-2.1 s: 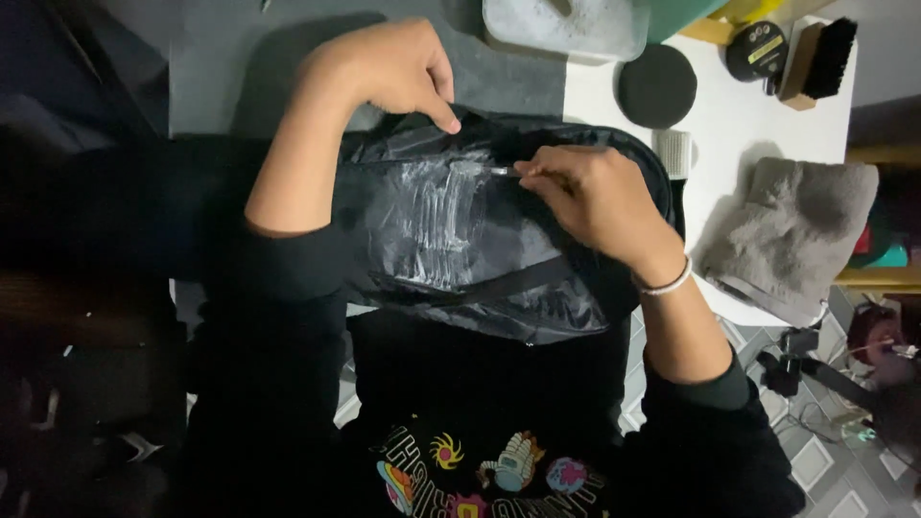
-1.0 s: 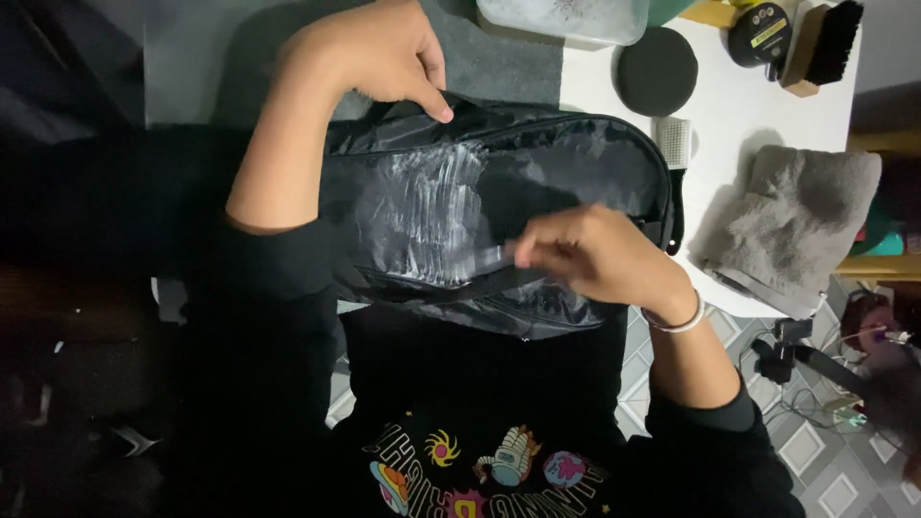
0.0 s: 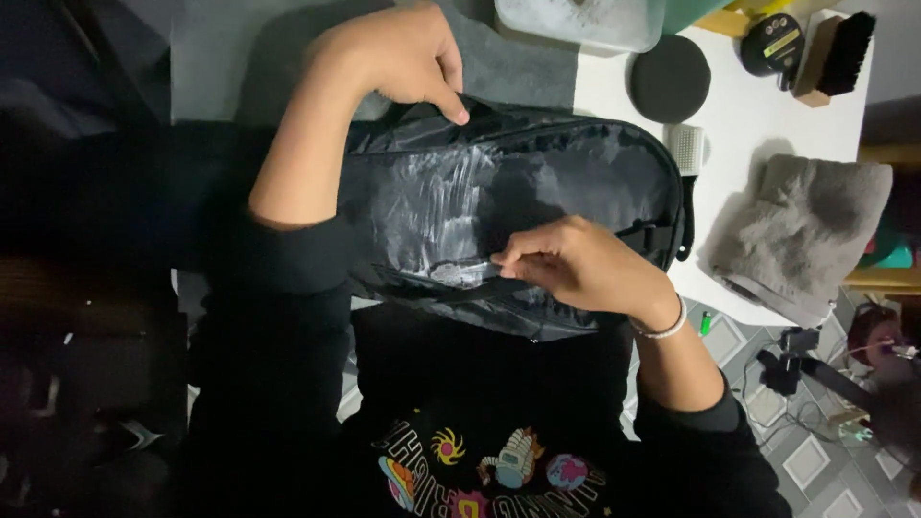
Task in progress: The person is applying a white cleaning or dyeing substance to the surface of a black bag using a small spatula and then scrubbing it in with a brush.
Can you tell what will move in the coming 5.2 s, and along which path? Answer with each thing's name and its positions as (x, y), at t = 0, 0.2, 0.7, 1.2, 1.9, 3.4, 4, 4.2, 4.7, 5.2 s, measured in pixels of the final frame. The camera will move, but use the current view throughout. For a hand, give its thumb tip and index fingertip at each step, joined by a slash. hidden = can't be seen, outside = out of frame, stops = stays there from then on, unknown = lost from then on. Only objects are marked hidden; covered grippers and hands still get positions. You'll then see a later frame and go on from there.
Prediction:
small clear toothbrush: (472, 268) (468, 267) (459, 242) (445, 232) (435, 228) (484, 202) (493, 221) (502, 243) (633, 11) outside
right hand: (510, 271)/(505, 278) (506, 269)/(497, 273) (489, 246)/(481, 260) (475, 240)/(472, 253) (472, 234)/(471, 245) (519, 210)/(512, 221) (529, 230)/(524, 239) (544, 248)/(533, 261) (647, 30)/(645, 24) outside

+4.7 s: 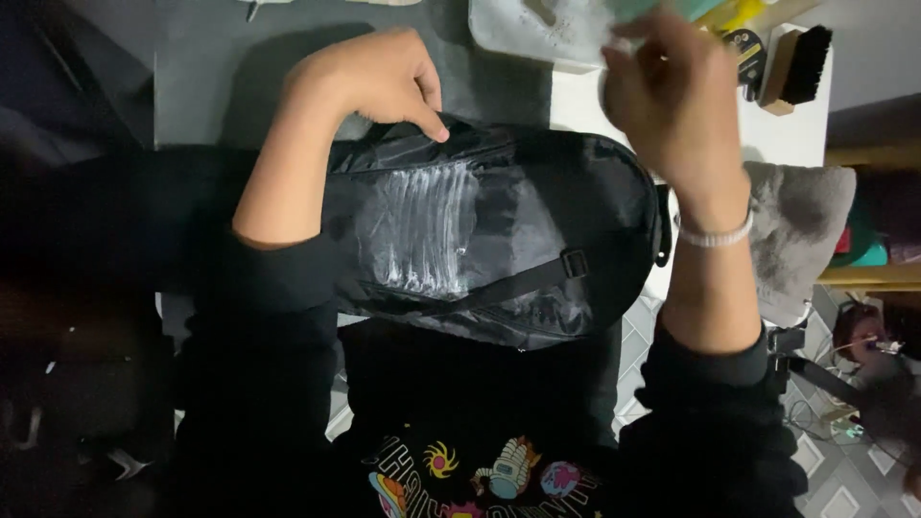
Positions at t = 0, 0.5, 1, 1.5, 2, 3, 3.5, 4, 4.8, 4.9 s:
small clear toothbrush: (597, 35) (559, 7) outside (470, 174) (451, 200) (475, 209) (412, 246) (445, 253) (471, 272) (477, 270)
right hand: (611, 52)/(609, 46) (577, 7)/(580, 3) (586, 6)/outside (496, 214)/(492, 196) (469, 229)/(480, 249) (487, 243)/(492, 257) (436, 291)/(432, 258) (469, 291)/(460, 273) (488, 305)/(500, 331) (494, 312)/(495, 294)

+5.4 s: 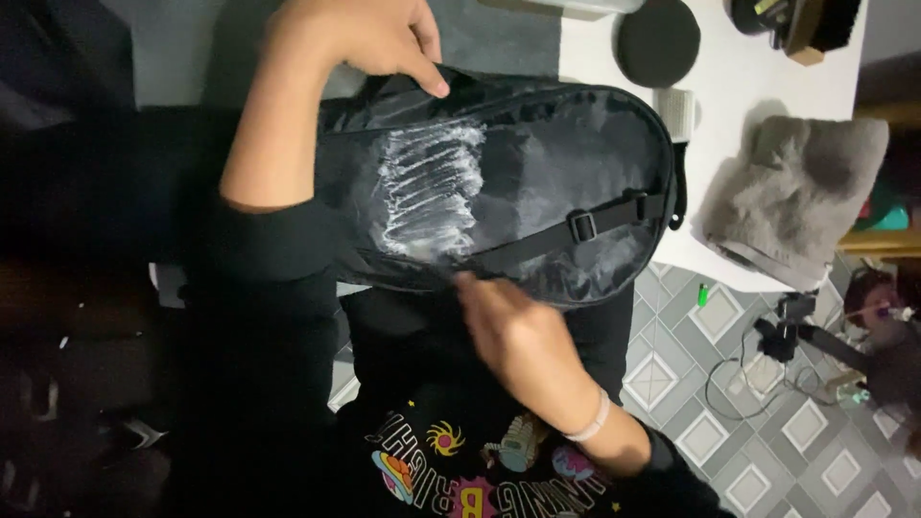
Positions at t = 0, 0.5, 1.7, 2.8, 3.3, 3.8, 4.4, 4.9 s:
small clear toothbrush: (443, 268) (457, 246) (439, 255) (485, 235) (440, 227) (442, 221) (442, 203) (460, 202)
right hand: (469, 307)/(461, 275) (496, 270)/(488, 254) (491, 260)/(465, 251) (528, 242)/(514, 233) (488, 238)/(466, 230) (491, 228)/(466, 224) (484, 211)/(471, 202) (509, 208)/(490, 201)

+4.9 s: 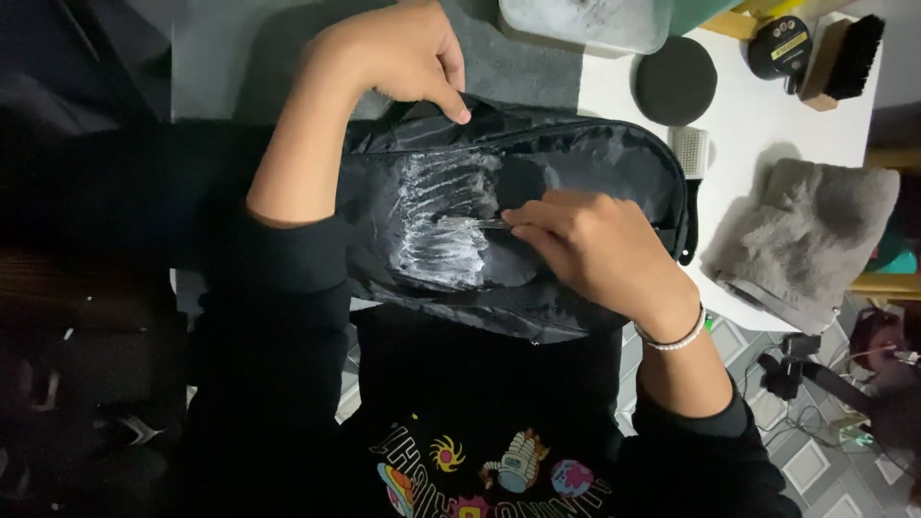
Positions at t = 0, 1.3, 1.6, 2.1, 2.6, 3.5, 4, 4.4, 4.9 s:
small clear toothbrush: (478, 223) (469, 198) (502, 189) (480, 163) (473, 161) (447, 170) (449, 189) (444, 207) (455, 215)
right hand: (525, 231)/(507, 223) (495, 203)/(498, 208) (535, 193)/(531, 197) (510, 175)/(503, 168) (498, 164)/(490, 163) (486, 180)/(468, 180) (481, 200)/(484, 207) (471, 218)/(466, 220) (487, 223)/(489, 231)

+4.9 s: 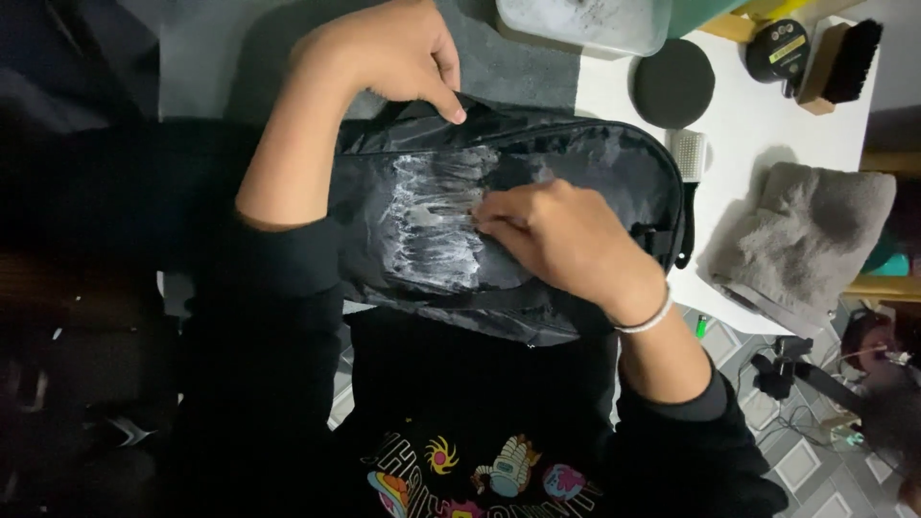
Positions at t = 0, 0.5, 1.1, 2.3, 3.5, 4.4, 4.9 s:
small clear toothbrush: (450, 216) (462, 228) (473, 249) (494, 261) (472, 218) (461, 185) (468, 181)
right hand: (483, 224)/(485, 232) (494, 245)/(488, 241) (502, 258)/(495, 252) (529, 269)/(522, 263) (506, 224)/(497, 229) (489, 191)/(482, 192) (500, 188)/(493, 185)

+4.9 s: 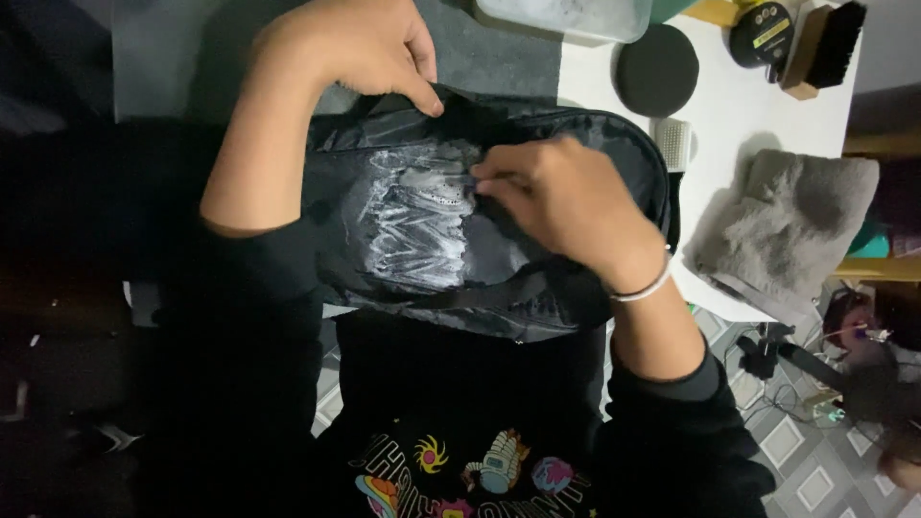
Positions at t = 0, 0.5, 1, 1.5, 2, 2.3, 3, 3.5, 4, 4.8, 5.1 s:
small clear toothbrush: (449, 178) (447, 166) (435, 168) (426, 178) (425, 173) (428, 180) (437, 173) (433, 163) (446, 160) (453, 173) (464, 153)
right hand: (482, 184)/(475, 182) (474, 176)/(464, 176) (464, 178)/(459, 180) (460, 186)/(450, 188) (454, 181)/(453, 190) (458, 186)/(453, 195) (459, 180)/(471, 191) (465, 172)/(457, 168) (474, 169)/(469, 166) (481, 182)/(476, 183) (492, 162)/(485, 151)

